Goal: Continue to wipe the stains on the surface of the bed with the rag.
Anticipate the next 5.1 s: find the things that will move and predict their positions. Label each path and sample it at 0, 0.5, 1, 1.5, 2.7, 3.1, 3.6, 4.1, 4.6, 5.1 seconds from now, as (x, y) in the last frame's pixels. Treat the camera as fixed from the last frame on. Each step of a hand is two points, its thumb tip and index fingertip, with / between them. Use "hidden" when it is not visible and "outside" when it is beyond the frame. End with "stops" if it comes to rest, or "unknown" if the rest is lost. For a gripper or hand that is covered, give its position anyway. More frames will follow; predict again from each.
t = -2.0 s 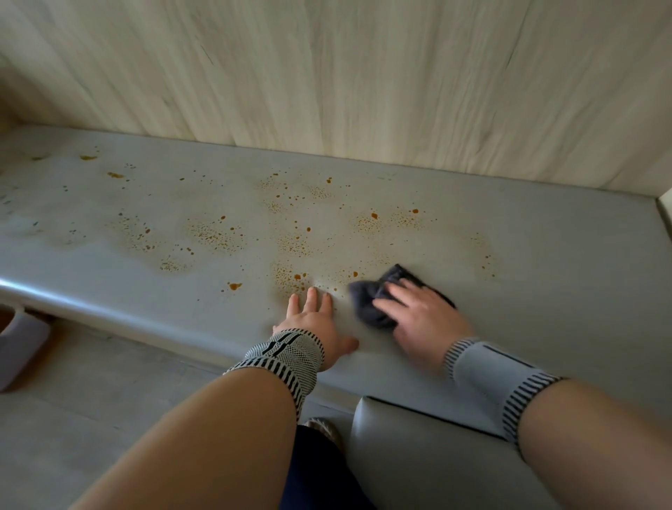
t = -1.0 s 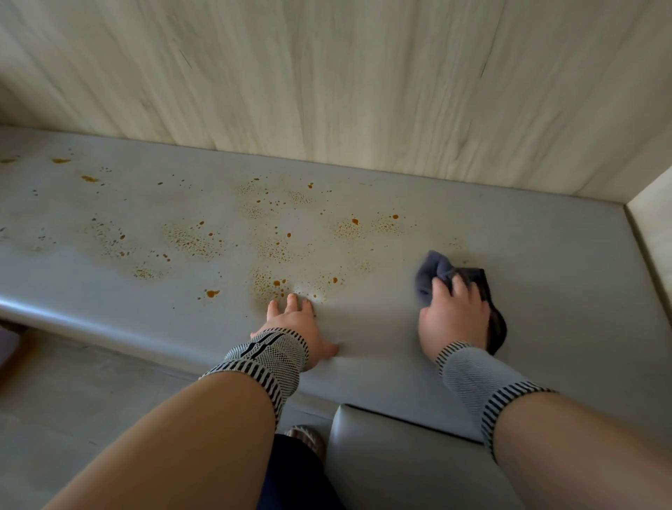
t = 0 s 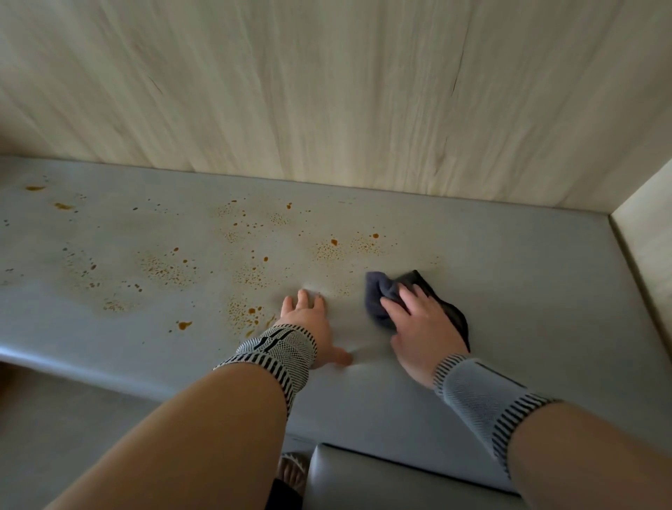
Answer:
dark gray and purple rag: (412, 305) (388, 302) (382, 299) (383, 289) (372, 290) (414, 261) (397, 256) (404, 254) (440, 239) (437, 241)
left hand: (351, 358)/(316, 289) (351, 359)/(317, 291) (352, 358)/(317, 289) (351, 358)/(318, 289) (350, 352)/(315, 296) (357, 312)/(316, 252) stops
right hand: (399, 322)/(385, 288) (393, 321)/(368, 292) (391, 315)/(363, 294) (392, 304)/(368, 284) (365, 305)/(347, 287) (391, 268)/(386, 247) (380, 266)/(370, 251) (385, 258)/(379, 240) (401, 249)/(417, 221) (397, 242)/(419, 228)

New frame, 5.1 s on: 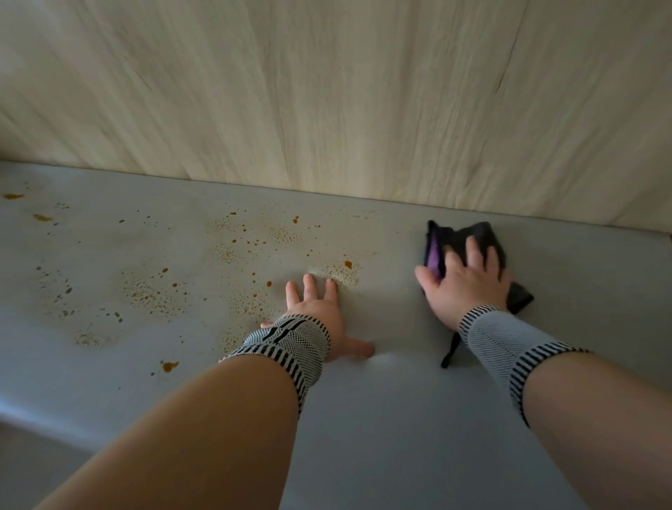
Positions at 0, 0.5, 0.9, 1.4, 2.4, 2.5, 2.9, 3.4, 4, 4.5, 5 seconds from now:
dark gray and purple rag: (470, 266) (489, 268) (490, 265) (424, 250) (344, 225) (368, 222) (377, 222) (383, 253) (371, 267) (344, 275) (358, 290)
left hand: (374, 351)/(327, 275) (374, 351)/(326, 276) (355, 307)/(319, 250) (356, 306)/(320, 241) (357, 309)/(320, 243) (356, 309)/(321, 243) (356, 307)/(321, 243) (357, 308)/(320, 242) (311, 354)/(279, 283) stops
right hand: (423, 266)/(447, 248) (453, 263)/(468, 250) (464, 262)/(476, 243) (409, 249)/(410, 228) (331, 227)/(325, 206) (353, 219)/(356, 202) (364, 224)/(360, 201) (381, 258)/(364, 235) (367, 272)/(355, 245) (327, 267)/(324, 261) (356, 289)/(333, 258)

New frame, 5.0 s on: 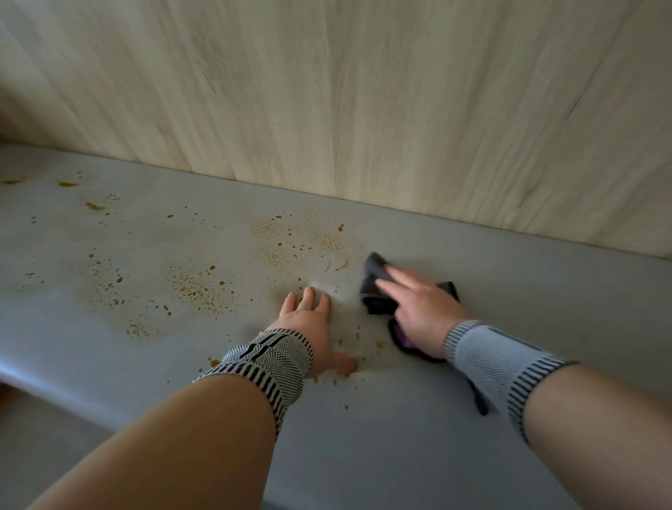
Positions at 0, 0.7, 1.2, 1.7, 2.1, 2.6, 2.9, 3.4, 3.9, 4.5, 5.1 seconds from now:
dark gray and purple rag: (404, 304) (434, 304) (401, 328) (403, 365) (376, 379) (376, 375) (363, 344) (362, 368) (367, 391) (368, 415) (311, 435)
left hand: (357, 364)/(324, 287) (357, 364)/(323, 288) (357, 363)/(324, 288) (345, 372)/(320, 307) (311, 416)/(279, 331) (311, 415)/(281, 330) (312, 415)/(282, 330) (312, 415)/(282, 331) (313, 415)/(281, 331) (245, 411)/(229, 345) (236, 408)/(211, 350)
right hand: (402, 302)/(379, 269) (423, 302)/(418, 271) (398, 331)/(381, 292) (404, 385)/(377, 339) (374, 389)/(347, 346) (382, 382)/(351, 346) (357, 340)/(333, 296) (356, 386)/(333, 348) (365, 425)/(343, 380) (346, 456)/(348, 407) (275, 480)/(284, 411)

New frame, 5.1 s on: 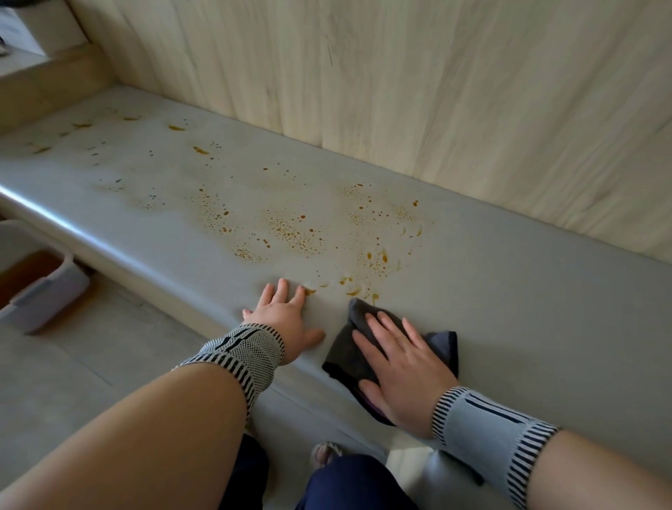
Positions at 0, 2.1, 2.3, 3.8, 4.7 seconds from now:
dark gray and purple rag: (385, 356) (236, 290) (247, 293) (375, 249) (393, 204)
right hand: (358, 380)/(360, 338) (199, 305)/(205, 261) (210, 310)/(211, 266) (457, 262)/(473, 250) (460, 229)/(471, 214)

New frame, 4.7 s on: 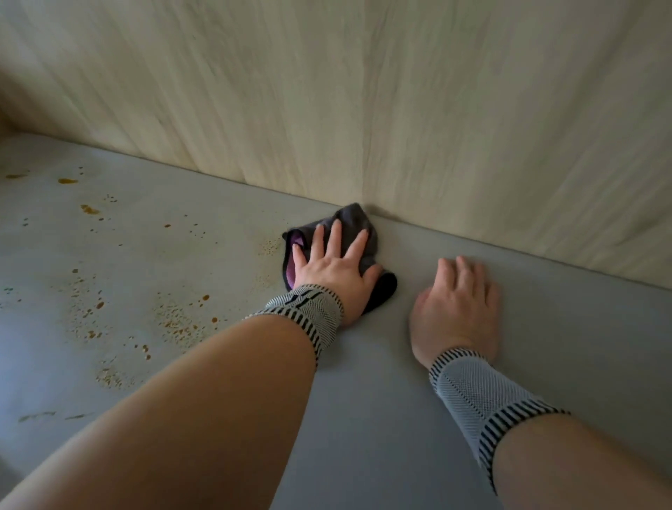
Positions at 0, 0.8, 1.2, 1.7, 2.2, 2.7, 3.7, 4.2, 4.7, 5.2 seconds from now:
dark gray and purple rag: (336, 258) (373, 249) (372, 274) (347, 249) (365, 272) (374, 258) (345, 347) (467, 274) (411, 412) (299, 411)
left hand: (378, 262)/(364, 227) (407, 255)/(415, 229) (403, 284)/(417, 254) (377, 248)/(371, 220) (397, 284)/(402, 246) (412, 268)/(413, 234) (316, 372)/(300, 314) (359, 390)/(322, 308) (331, 398)/(312, 337) (236, 490)/(200, 358)
right hand: (431, 288)/(447, 260) (425, 288)/(446, 256) (423, 292)/(444, 266) (428, 291)/(446, 260) (426, 291)/(446, 264) (424, 286)/(447, 258) (322, 366)/(321, 315) (447, 284)/(470, 257) (373, 444)/(383, 372) (259, 443)/(262, 383)

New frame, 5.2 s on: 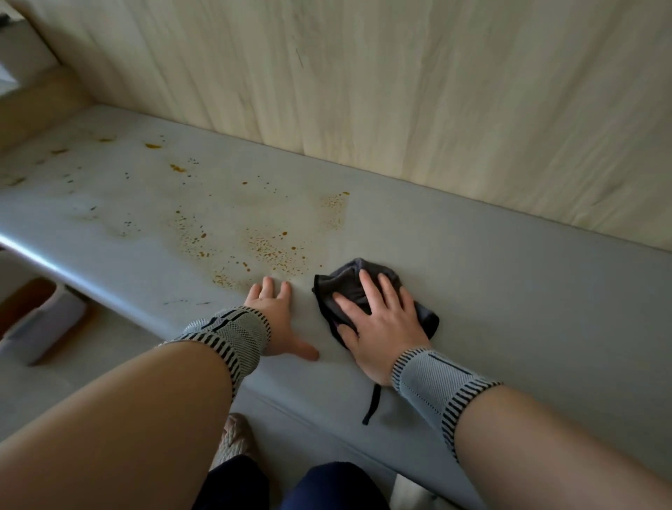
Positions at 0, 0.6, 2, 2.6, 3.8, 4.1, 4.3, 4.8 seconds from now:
dark gray and purple rag: (365, 303) (395, 277) (372, 274) (331, 288) (338, 268) (306, 318) (271, 332) (232, 332)
left hand: (319, 354)/(284, 275) (322, 354)/(286, 274) (318, 354)/(282, 280) (278, 338)/(234, 283) (278, 339)/(235, 283) (276, 335)/(237, 284) (180, 310)/(178, 286) (140, 333)/(151, 287)
right hand: (340, 319)/(337, 286) (374, 287)/(373, 267) (356, 278)/(352, 245) (311, 292)/(304, 259) (330, 278)/(317, 259) (296, 344)/(290, 329) (244, 358)/(237, 337) (202, 361)/(189, 325)

